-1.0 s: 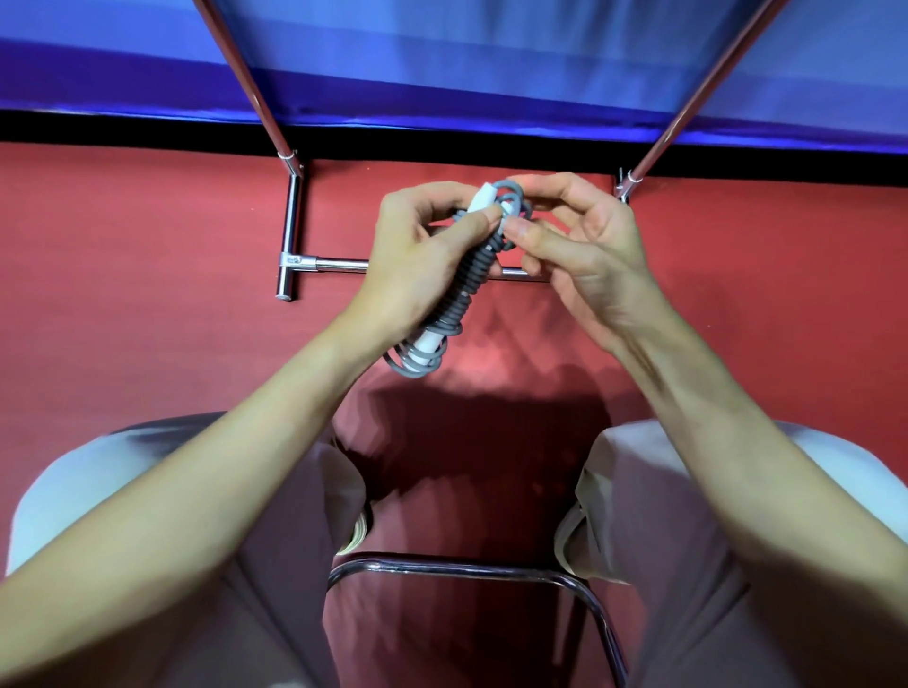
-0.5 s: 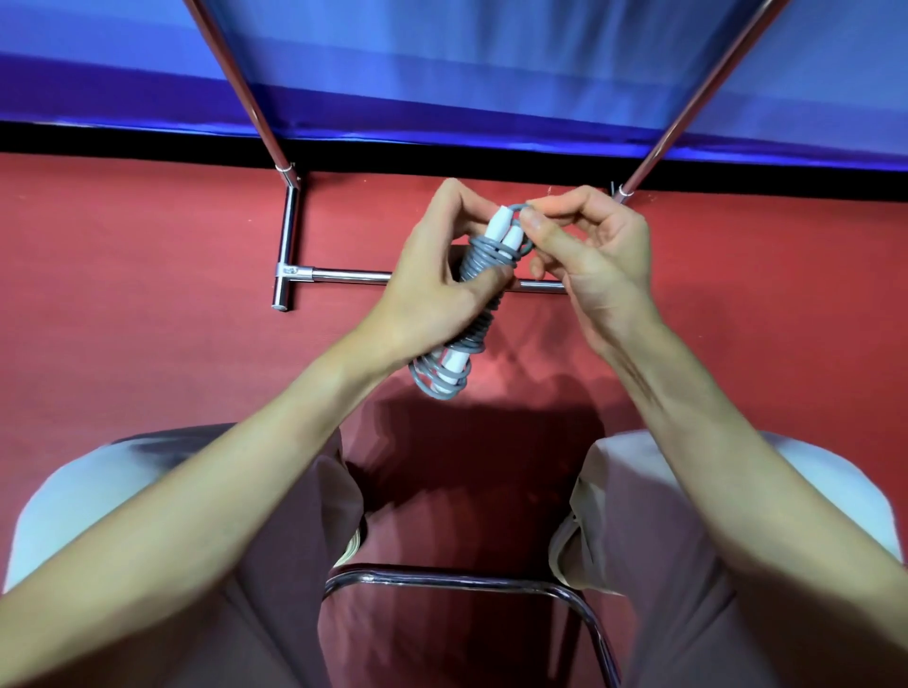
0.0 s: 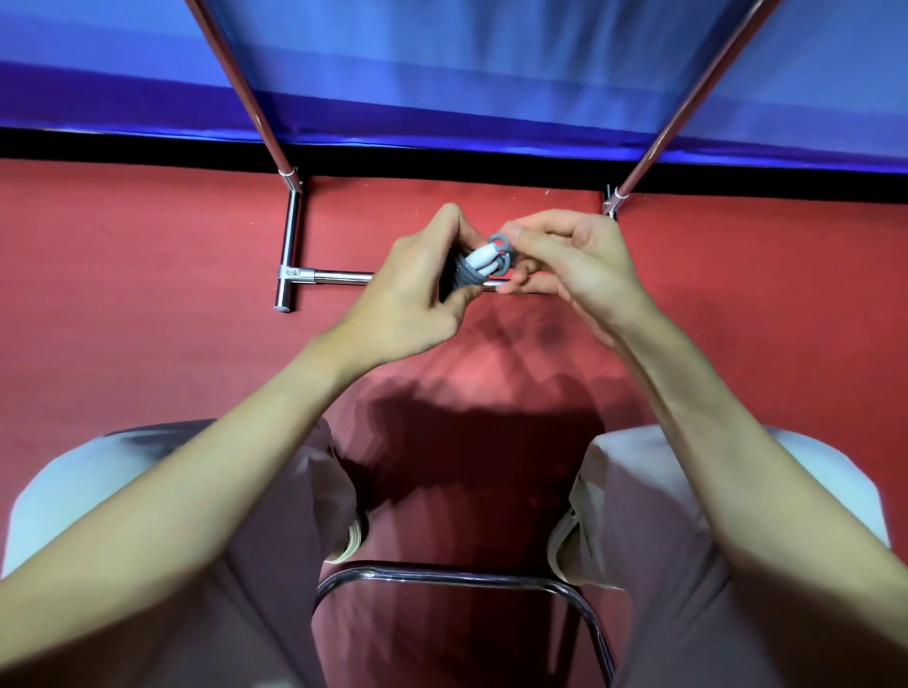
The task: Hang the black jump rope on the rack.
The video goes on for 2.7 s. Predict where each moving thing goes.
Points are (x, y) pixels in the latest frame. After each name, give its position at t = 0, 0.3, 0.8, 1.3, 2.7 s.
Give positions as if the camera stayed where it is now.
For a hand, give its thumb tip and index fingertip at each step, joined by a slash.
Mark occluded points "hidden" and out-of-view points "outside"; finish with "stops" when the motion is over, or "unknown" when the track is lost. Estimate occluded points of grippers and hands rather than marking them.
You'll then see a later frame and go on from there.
coiled gray jump rope with white handles: (468, 272) (470, 269) (478, 74) hidden hidden
left hand: (466, 287)/(468, 257) (478, 289)/(475, 237) unknown

